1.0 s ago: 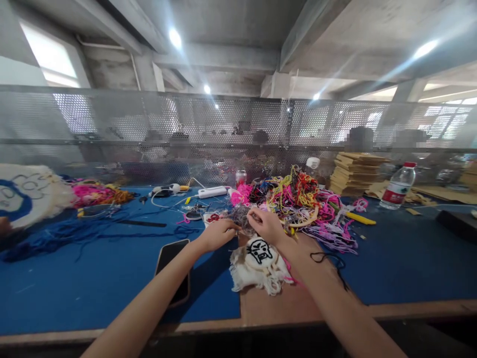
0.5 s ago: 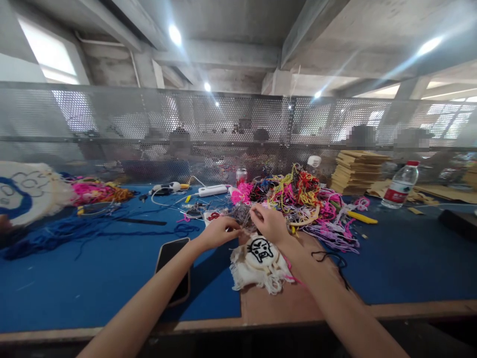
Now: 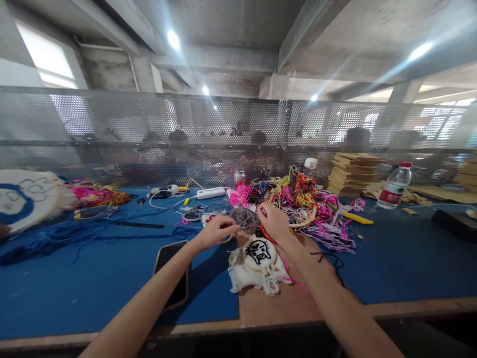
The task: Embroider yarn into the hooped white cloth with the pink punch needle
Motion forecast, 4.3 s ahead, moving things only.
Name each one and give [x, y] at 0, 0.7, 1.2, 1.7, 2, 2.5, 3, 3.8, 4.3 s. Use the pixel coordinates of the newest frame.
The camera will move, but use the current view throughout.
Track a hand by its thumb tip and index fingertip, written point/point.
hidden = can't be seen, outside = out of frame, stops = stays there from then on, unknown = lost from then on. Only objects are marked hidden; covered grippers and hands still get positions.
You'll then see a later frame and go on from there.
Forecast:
left hand: [240, 227]/[236, 236] [239, 225]/[237, 234] [240, 226]/[238, 235] [240, 225]/[238, 235] [236, 220]/[234, 229] [234, 220]/[233, 224] [234, 224]/[236, 228] [232, 220]/[234, 223] [237, 224]/[239, 227]
right hand: [260, 210]/[259, 212] [240, 228]/[235, 224] [242, 223]/[244, 226] [246, 223]/[247, 226] [248, 223]/[248, 226] [241, 224]/[240, 229] [238, 231]/[237, 235] [240, 224]/[240, 227] [243, 222]/[241, 224]

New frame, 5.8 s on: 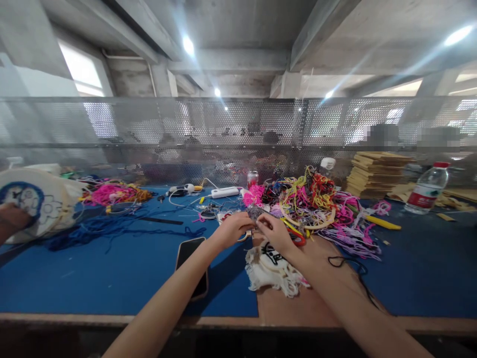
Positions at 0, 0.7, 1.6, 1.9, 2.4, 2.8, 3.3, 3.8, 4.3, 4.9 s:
left hand: [252, 225]/[255, 229] [255, 224]/[258, 228] [240, 170]/[244, 170] [226, 177]/[230, 174] [211, 181]/[213, 178] [221, 183]/[223, 180] [249, 179]/[251, 182] [237, 179]/[240, 179] [244, 180]/[247, 181] [231, 179]/[234, 178]
right hand: [258, 224]/[257, 227] [258, 223]/[254, 228] [255, 220]/[247, 210] [251, 230]/[243, 233] [252, 236]/[252, 241] [254, 230]/[249, 225] [257, 212]/[249, 214] [254, 215]/[251, 211] [262, 206]/[248, 213] [250, 225]/[247, 232]

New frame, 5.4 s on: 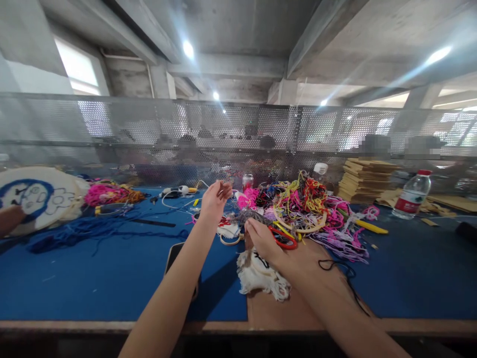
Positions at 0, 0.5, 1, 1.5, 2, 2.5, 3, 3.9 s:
thin wire threader: hidden hidden [300, 174] [266, 188] [265, 190] [294, 173] [313, 173] [301, 174]
left hand: [219, 182]/[222, 184] [221, 188]/[227, 189] [241, 215]/[241, 218] [219, 222]/[219, 224] [192, 216]/[188, 208] [197, 218]/[197, 210] [201, 218]/[200, 212] [219, 219]/[219, 218]
right hand: [248, 223]/[247, 233] [261, 216]/[258, 222] [300, 195]/[294, 202] [280, 208]/[276, 212] [278, 209]/[276, 215] [300, 198]/[293, 204] [312, 195]/[303, 200] [303, 197]/[298, 203]

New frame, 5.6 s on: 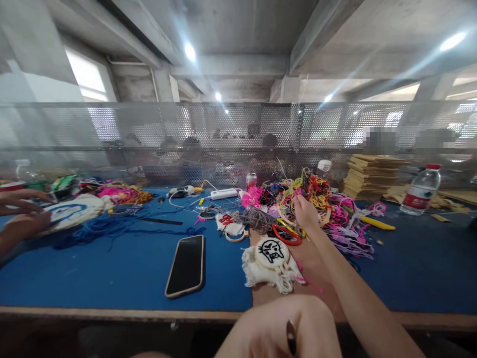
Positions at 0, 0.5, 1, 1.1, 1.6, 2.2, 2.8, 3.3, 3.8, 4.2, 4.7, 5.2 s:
pink punch needle: hidden hidden [301, 308] [273, 259] [201, 204] [209, 204] [217, 206] [223, 204] [226, 203] [223, 203] [242, 207] [242, 210]
right hand: [296, 199]/[292, 204] [295, 199]/[291, 204] [293, 198]/[290, 204] [291, 199]/[288, 204] [265, 219]/[264, 224] [261, 225]/[261, 230] [261, 226]/[261, 230] [256, 227]/[256, 231] [259, 223]/[258, 229] [258, 224]/[256, 230] [252, 220]/[252, 229] [250, 223]/[244, 227]

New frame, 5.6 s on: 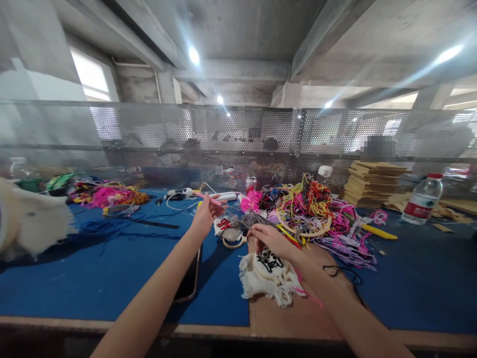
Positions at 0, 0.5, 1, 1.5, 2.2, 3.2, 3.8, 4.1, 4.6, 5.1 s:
pink punch needle: [214, 201] [211, 201] [207, 205] [204, 204] [223, 204] stops
left hand: [208, 195]/[219, 196] [212, 200]/[214, 198] [213, 201]/[217, 198] [206, 200]/[212, 199] [227, 202]/[229, 203] [226, 202]/[228, 204] [227, 204]/[229, 201] [226, 203]/[229, 204] stops
right hand: [251, 232]/[250, 239] [258, 226]/[255, 231] [260, 227]/[258, 234] [259, 231]/[257, 238] [255, 232]/[255, 240] stops

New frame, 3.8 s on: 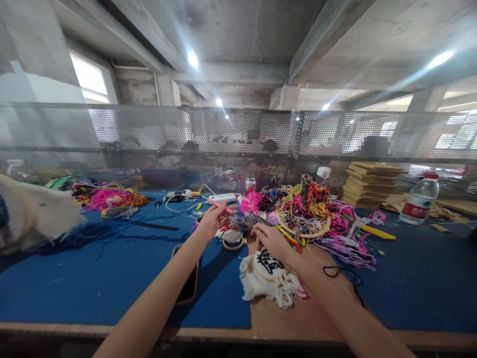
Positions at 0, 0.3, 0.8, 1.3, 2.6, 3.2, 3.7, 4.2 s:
pink punch needle: [221, 206] [221, 205] [222, 204] [221, 204] [225, 207] [243, 216] [241, 217] [226, 207]
left hand: [227, 205]/[229, 203] [226, 204]/[229, 205] [228, 202]/[230, 204] [229, 203]/[229, 207] [235, 206]/[234, 207] [249, 219]/[253, 218] [248, 216]/[251, 217] [233, 204]/[235, 206]
right hand: [255, 231]/[253, 238] [254, 234]/[253, 242] [255, 232]/[253, 239] [255, 232]/[253, 239] [255, 232]/[252, 238] [246, 234]/[240, 227] [248, 229]/[238, 227] [251, 228]/[244, 237]

